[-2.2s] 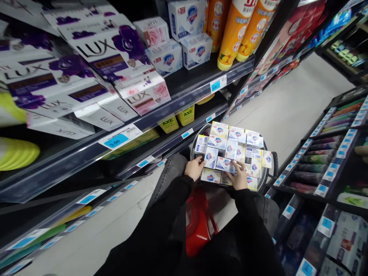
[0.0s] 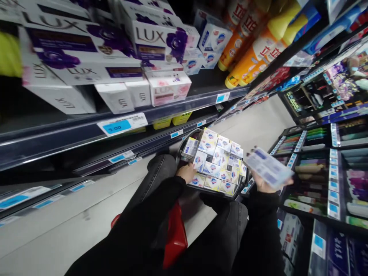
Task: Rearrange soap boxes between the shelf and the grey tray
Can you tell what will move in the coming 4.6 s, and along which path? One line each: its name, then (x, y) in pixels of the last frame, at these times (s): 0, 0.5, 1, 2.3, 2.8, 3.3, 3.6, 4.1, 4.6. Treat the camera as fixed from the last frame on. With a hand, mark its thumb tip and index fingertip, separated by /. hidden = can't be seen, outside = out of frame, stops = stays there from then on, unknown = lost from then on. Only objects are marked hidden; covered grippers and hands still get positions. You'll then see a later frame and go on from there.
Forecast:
white and blue Safeguard soap box: (267, 168) (234, 163) (230, 158) stops
white and blue Safeguard soap box: (192, 61) (192, 61) (192, 61) (206, 70) (276, 182) (234, 176) (230, 172) (225, 169) (225, 170)
right hand: (254, 167)/(254, 147) (230, 163)/(237, 160) (228, 160)/(232, 160) (210, 74)/(216, 63) (283, 186)/(259, 169) (236, 176)/(233, 175) (225, 172)/(231, 175) (222, 176)/(226, 174) unknown

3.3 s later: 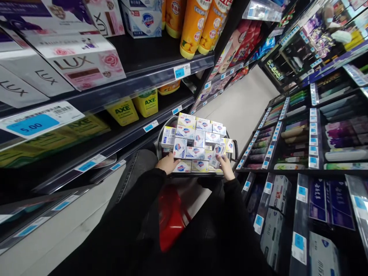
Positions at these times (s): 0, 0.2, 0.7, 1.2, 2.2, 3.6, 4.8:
white and blue Safeguard soap box: (217, 155) (216, 152) (211, 151) stops
white and blue Safeguard soap box: (142, 2) (142, 2) (142, 2) (142, 2) (127, 4) (222, 157) hidden
right hand: (216, 154)/(216, 154) (209, 154)/(216, 155) (207, 158)/(212, 155) unknown

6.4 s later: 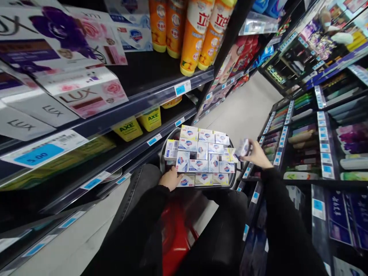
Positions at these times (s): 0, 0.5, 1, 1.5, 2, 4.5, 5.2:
white and blue Safeguard soap box: (243, 150) (229, 153) (229, 153) (228, 155) stops
white and blue Safeguard soap box: (128, 6) (128, 6) (128, 6) (128, 6) hidden (236, 154) hidden
left hand: (182, 174)/(176, 172) (181, 175)/(175, 172) (181, 175)/(176, 172) (180, 178)/(175, 174) (179, 181)/(174, 171) (181, 176)/(175, 173) (179, 181)/(175, 173)
right hand: (241, 156)/(245, 140) (231, 162)/(229, 144) (228, 156)/(229, 146) (226, 127)/(225, 126) (110, 16)/outside (237, 153)/(236, 146) (195, 102)/(191, 84)

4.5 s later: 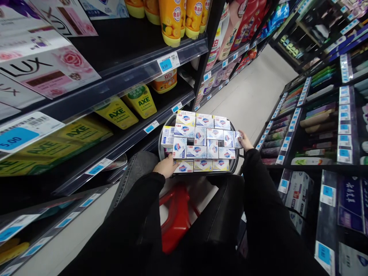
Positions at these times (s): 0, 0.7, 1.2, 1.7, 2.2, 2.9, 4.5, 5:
white and blue Safeguard soap box: (105, 7) (105, 7) (115, 15) (125, 24) (258, 125) (174, 151) (167, 135) (167, 135)
left hand: (178, 162)/(173, 159) (176, 167)/(173, 159) (176, 168)/(174, 159) (174, 167)/(173, 160) (177, 164)/(172, 157) (163, 149)/(167, 152) (164, 133)/(162, 135) unknown
right hand: (238, 138)/(237, 131) (169, 69)/(162, 45) (106, 9)/outside (110, 20)/outside (227, 105)/(203, 95) (175, 157)/(178, 151) (245, 148)/(245, 146) (240, 143)/(239, 141)

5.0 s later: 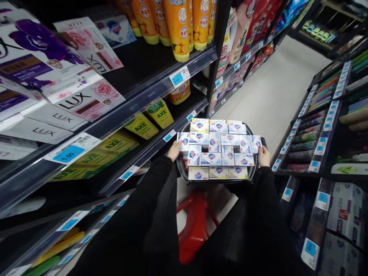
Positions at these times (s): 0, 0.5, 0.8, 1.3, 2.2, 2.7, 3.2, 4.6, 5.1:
white and blue Safeguard soap box: (117, 31) (117, 31) (117, 31) (117, 31) hidden hidden (131, 17) hidden hidden
white and blue Safeguard soap box: hidden hidden hidden hidden hidden hidden outside hidden (147, 259)
right hand: (260, 147)/(258, 144) (261, 138)/(262, 137) (244, 125)/(245, 123) (239, 128)/(241, 125) (136, 54)/(123, 33) unknown

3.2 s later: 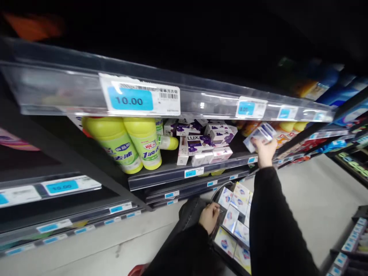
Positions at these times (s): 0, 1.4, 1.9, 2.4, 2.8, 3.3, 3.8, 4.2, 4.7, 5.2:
white and blue Safeguard soap box: (259, 137) hidden hidden outside (229, 240) (229, 236) (231, 238) stops
white and blue Safeguard soap box: (267, 131) hidden outside (206, 275) (198, 265) stops

